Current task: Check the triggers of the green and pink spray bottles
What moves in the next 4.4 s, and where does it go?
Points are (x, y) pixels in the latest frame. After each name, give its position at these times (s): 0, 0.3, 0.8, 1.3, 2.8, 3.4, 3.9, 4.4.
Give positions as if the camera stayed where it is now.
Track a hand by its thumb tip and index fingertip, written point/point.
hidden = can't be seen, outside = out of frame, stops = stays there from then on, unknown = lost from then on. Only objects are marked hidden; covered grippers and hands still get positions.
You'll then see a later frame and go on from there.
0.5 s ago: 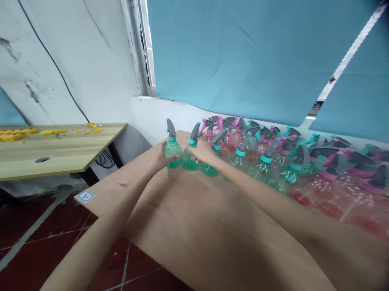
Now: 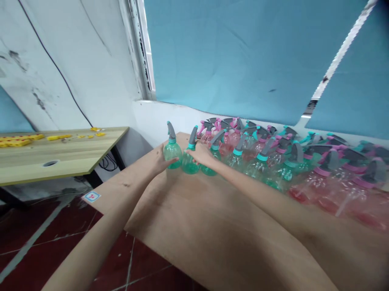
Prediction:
green spray bottle with grey head: (190, 158) (194, 174) (296, 241) outside outside (388, 252) outside (387, 252)
left hand: (178, 158)/(165, 143) (185, 174)/(175, 161) (300, 270)/(276, 222) outside/(328, 237) (289, 281)/(288, 247) (294, 278)/(293, 244) (291, 270)/(289, 239) (296, 270)/(290, 239)
right hand: (186, 150)/(191, 145) (190, 169)/(193, 162) (288, 229)/(279, 197) (372, 237)/(359, 213) (367, 229)/(352, 204) (355, 225)/(338, 197) (352, 225)/(338, 198) (352, 226)/(342, 211)

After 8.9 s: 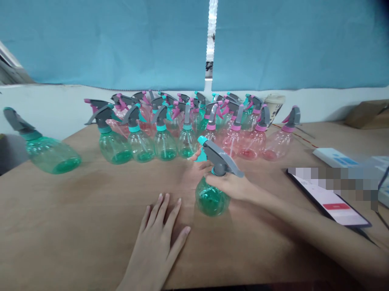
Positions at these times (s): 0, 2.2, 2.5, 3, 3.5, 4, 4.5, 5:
right hand: (208, 178)/(193, 157) (206, 177)/(190, 165) (207, 179)/(189, 160) (208, 180)/(191, 167) unknown

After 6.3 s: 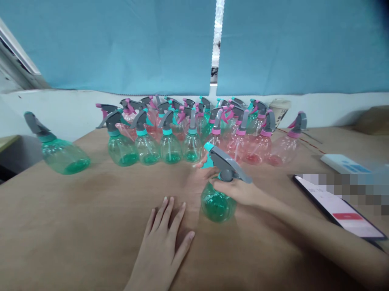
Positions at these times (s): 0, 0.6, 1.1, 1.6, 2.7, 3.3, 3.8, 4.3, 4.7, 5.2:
green spray bottle with grey head: (219, 195) (218, 197) (207, 201) (161, 216) (93, 163) (97, 157) (95, 155) (94, 149) stops
green spray bottle with grey head: (122, 148) (122, 148) (122, 148) (122, 148) (121, 154) (128, 152) (122, 163) (152, 205) (212, 200) (229, 203)
left hand: (188, 232)/(185, 205) (188, 233)/(185, 206) (189, 236)/(185, 210) (165, 242)/(148, 204) (93, 168)/(81, 155) (95, 161)/(82, 150) (93, 160)/(83, 146) unknown
right hand: (215, 183)/(199, 174) (214, 184)/(203, 175) (198, 182)/(194, 183) (148, 199)/(133, 177) (97, 151)/(116, 136) (109, 142)/(123, 136) (99, 158)/(110, 149) (135, 210)/(138, 194) (204, 204)/(205, 163) (226, 182)/(217, 164)

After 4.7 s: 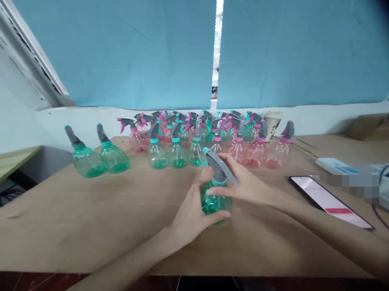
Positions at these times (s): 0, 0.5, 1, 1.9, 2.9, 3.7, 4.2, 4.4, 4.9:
green spray bottle with grey head: (216, 196) (233, 198) (231, 184) stops
left hand: (227, 215)/(211, 179) (239, 227)/(223, 187) (194, 225)/(191, 203) (193, 222)/(190, 203) stops
right hand: (210, 192)/(209, 162) (227, 177)/(219, 162) (227, 168)/(217, 157) (228, 170)/(224, 166) (221, 170)/(214, 154) (223, 171)/(215, 158) (223, 171)/(214, 154) (223, 172)/(213, 153) (227, 171)/(220, 160)

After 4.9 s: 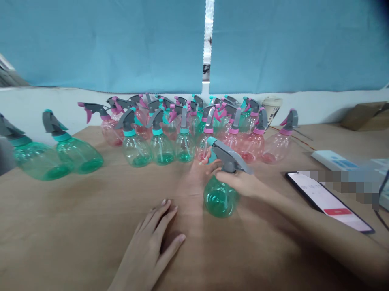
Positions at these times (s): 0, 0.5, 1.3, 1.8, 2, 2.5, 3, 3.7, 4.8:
right hand: (217, 176)/(210, 162) (218, 175)/(215, 165) (217, 176)/(201, 151) (217, 174)/(204, 155) (216, 175)/(205, 155) (215, 176)/(204, 155) (217, 174)/(212, 163) (216, 175)/(205, 159) (216, 175)/(202, 150)

